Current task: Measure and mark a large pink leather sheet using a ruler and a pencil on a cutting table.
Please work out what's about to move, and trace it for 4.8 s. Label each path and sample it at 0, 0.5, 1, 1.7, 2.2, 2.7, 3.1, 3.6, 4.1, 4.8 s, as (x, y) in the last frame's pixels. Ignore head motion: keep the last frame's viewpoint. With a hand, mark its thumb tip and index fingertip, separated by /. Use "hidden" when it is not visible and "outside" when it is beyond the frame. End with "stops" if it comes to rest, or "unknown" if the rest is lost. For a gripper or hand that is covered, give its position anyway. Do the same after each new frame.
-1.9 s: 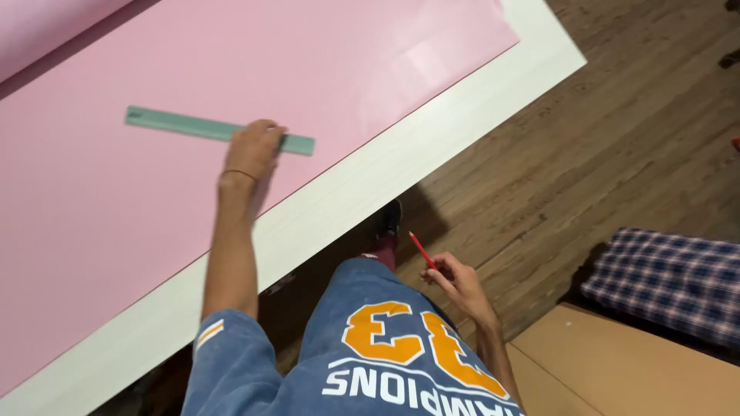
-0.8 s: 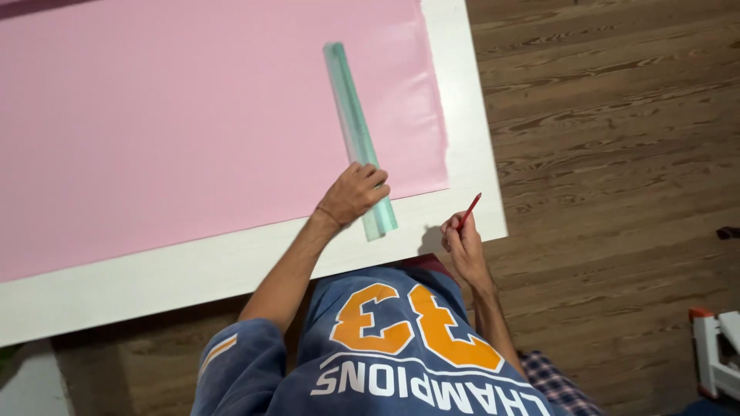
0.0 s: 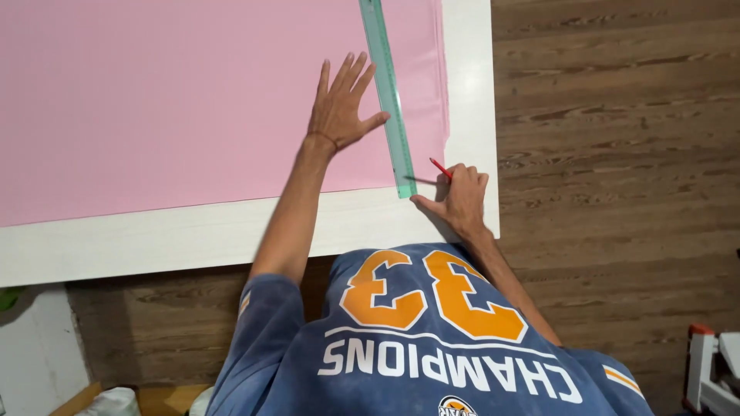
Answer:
green plastic ruler: (390, 98) (393, 86) (396, 89) (397, 85) (397, 79) (396, 71) (393, 60) (392, 49) (391, 50) (393, 63)
red pencil: (450, 176) (451, 176) (454, 177) (493, 172) (511, 68) outside outside outside outside outside
left hand: (392, 115)/(372, 65) (401, 113)/(388, 44) (402, 119)/(392, 46) (401, 121)/(392, 46) (400, 124)/(393, 51) (397, 117)/(393, 50) (394, 111)/(390, 42) (393, 100)/(389, 33) (393, 99)/(388, 34) (392, 110)/(389, 45)
right hand: (409, 200)/(441, 179) (409, 193)/(441, 176) (410, 193)/(441, 177) (480, 174)/(478, 170) (511, 80)/(510, 67) outside outside outside outside outside

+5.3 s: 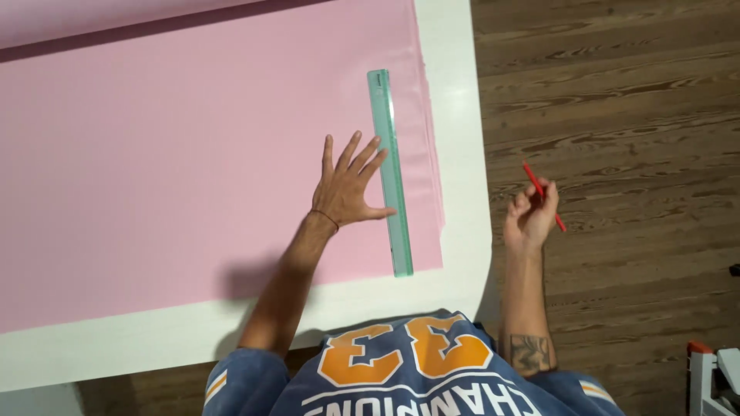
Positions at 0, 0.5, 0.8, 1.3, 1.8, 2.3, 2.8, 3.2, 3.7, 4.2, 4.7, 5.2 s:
green plastic ruler: (391, 173) (387, 149) (376, 153) (303, 186) (331, 173) (351, 183) (357, 181) (356, 180) (356, 181) (356, 177) (355, 163) (357, 174)
red pencil: (543, 196) (581, 239) (578, 219) (581, 209) (510, 244) (421, 250) (424, 247) (425, 248) (427, 248) (438, 247) (388, 100) (382, 113)
left hand: (396, 213)/(385, 151) (393, 233)/(386, 185) (392, 236)/(377, 191) (339, 257)/(315, 220) (354, 249)/(335, 201) (362, 218)/(343, 144) (365, 212)/(347, 140) (365, 213)/(346, 139) (364, 215)/(347, 140) (363, 214)/(348, 140) (364, 218)/(351, 146) (363, 226)/(351, 160)
right hand: (557, 183)/(544, 181) (600, 229)/(583, 225) (595, 204)/(575, 203) (590, 192)/(576, 193) (495, 232)/(491, 239) (377, 281)/(400, 233) (375, 272)/(402, 246) (375, 273)/(402, 243) (376, 273)/(404, 245) (420, 255)/(415, 235) (375, 92)/(375, 88) (371, 97)/(382, 104)

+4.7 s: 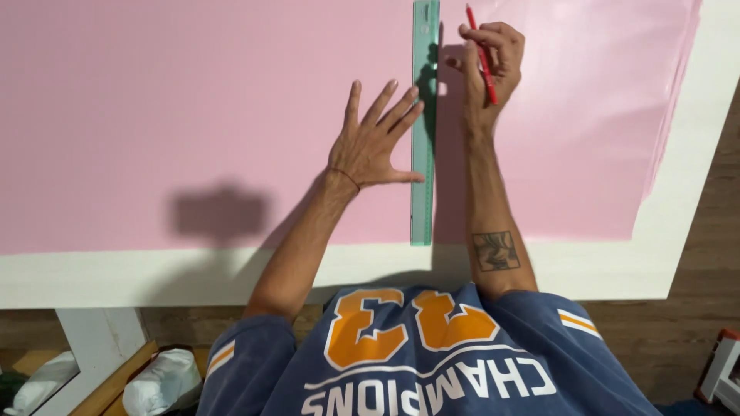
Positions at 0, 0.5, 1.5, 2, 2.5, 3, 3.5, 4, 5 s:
green plastic ruler: (423, 124) (425, 136) (424, 132) (424, 139) (422, 149) (424, 160) (402, 170) stops
red pencil: (481, 54) (463, 69) (456, 64) (459, 66) (466, 77) (459, 242) (441, 278) (442, 270) (468, 256)
left hand: (425, 185)/(421, 104) (422, 194)/(420, 119) (423, 188)/(421, 115) (423, 192)/(422, 117) (420, 196)/(420, 124) (426, 203)/(420, 132) (403, 212)/(396, 133) (402, 210)/(397, 131) (403, 216)/(398, 138)
right hand: (468, 43)/(469, 37) (453, 48)/(464, 58) (449, 41)/(458, 55) (452, 46)/(460, 58) (458, 54)/(463, 64) (441, 219)/(445, 210) (406, 277)/(421, 246) (399, 269)/(430, 246) (479, 237)/(467, 224)

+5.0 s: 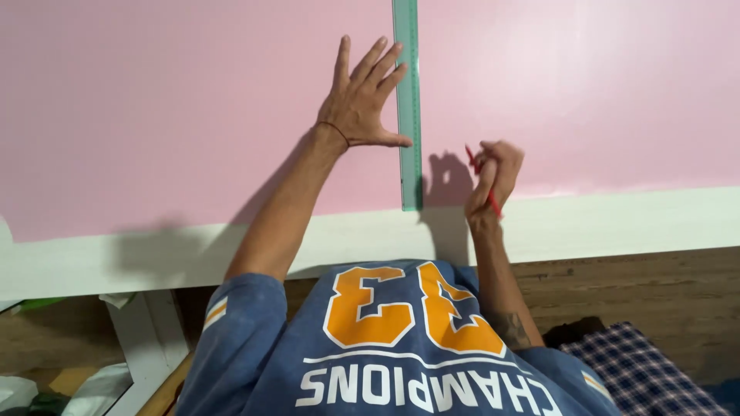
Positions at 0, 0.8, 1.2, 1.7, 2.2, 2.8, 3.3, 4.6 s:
green plastic ruler: (408, 103) (412, 91) (412, 87) (413, 88) (412, 92) (380, 113) (375, 128) (344, 148)
red pencil: (483, 180) (447, 15) (444, 16) (446, 14) (461, 13) (449, 234) (445, 229) (398, 241)
left hand: (412, 151)/(404, 65) (413, 148)/(409, 70) (413, 144)/(408, 68) (411, 143)/(408, 68) (414, 145)/(406, 69) (383, 155)/(373, 83) (382, 163)/(368, 97) (350, 138)/(331, 76)
right hand: (494, 158)/(481, 146) outside/(449, 1) outside/(446, 1) outside/(449, 2) outside/(462, 0) (428, 210)/(430, 209) (421, 219)/(427, 206) (369, 237)/(386, 216)

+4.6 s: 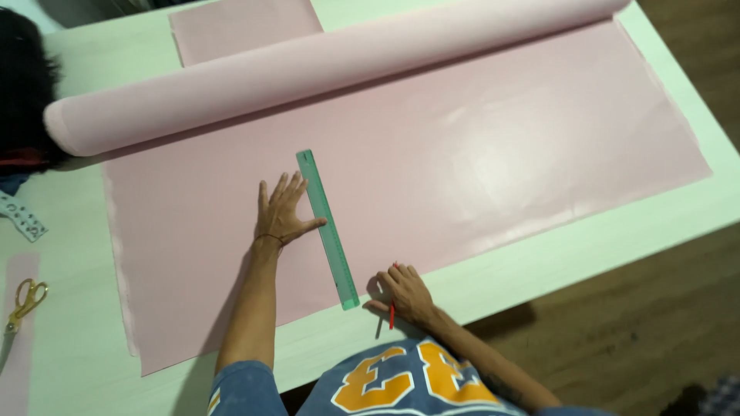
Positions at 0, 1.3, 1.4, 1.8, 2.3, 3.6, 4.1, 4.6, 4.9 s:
green plastic ruler: (327, 229) (326, 225) (326, 222) (329, 216) (331, 203) (336, 201) (334, 195) (333, 198) (332, 190)
red pencil: (393, 298) (382, 297) (384, 293) (386, 288) (392, 273) (395, 270) (409, 217) (345, 136) (346, 138)
left hand: (329, 218)/(306, 180) (326, 209)/(307, 176) (327, 213)/(308, 177) (332, 211)/(312, 172) (334, 218)/(315, 160) (338, 220)/(316, 161) stops
right hand: (366, 301)/(377, 278) (355, 305)/(368, 271) (357, 304)/(366, 269) (358, 298)/(371, 267) (362, 287)/(378, 252) (366, 282)/(380, 248) (402, 203)/(396, 193) (335, 129)/(342, 129) (332, 125)/(342, 129)

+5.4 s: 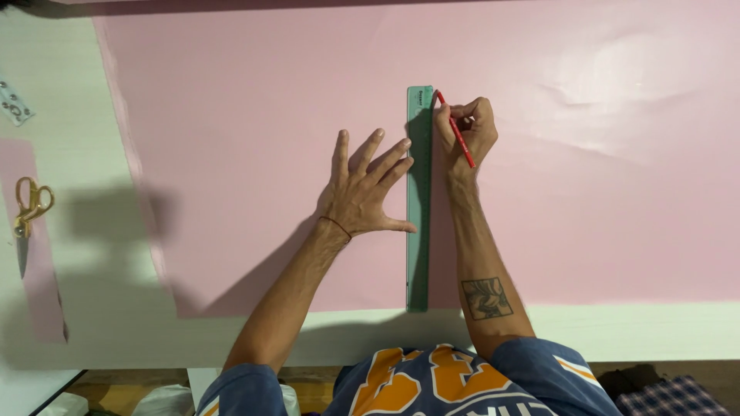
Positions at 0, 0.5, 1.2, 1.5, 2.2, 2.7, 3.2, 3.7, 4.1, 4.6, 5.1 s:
green plastic ruler: (419, 198) (419, 198) (407, 214) (375, 226) (275, 250) (285, 250) (348, 223) (344, 230) stops
red pencil: (454, 128) (454, 126) (475, 243) (450, 343) (421, 341) (363, 338) (397, 321) (390, 321) (390, 323) (389, 317) (390, 310)
left hand: (417, 235)/(410, 157) (417, 234)/(409, 155) (403, 239)/(394, 165) (375, 247)/(370, 184) (302, 290)/(279, 236) (306, 293)/(289, 239) (354, 269)/(351, 209) (338, 266)/(336, 207) (344, 260)/(336, 196) (343, 256)/(334, 194) (344, 263)/(333, 184)
right hand: (444, 104)/(454, 115) (446, 103)/(455, 113) (463, 205)/(453, 199) (428, 322)/(423, 312) (394, 327)/(395, 318) (336, 345)/(340, 317) (371, 315)/(386, 291) (360, 318)/(379, 294) (360, 321)/(380, 297) (357, 319)/(378, 292) (357, 316)/(383, 286)

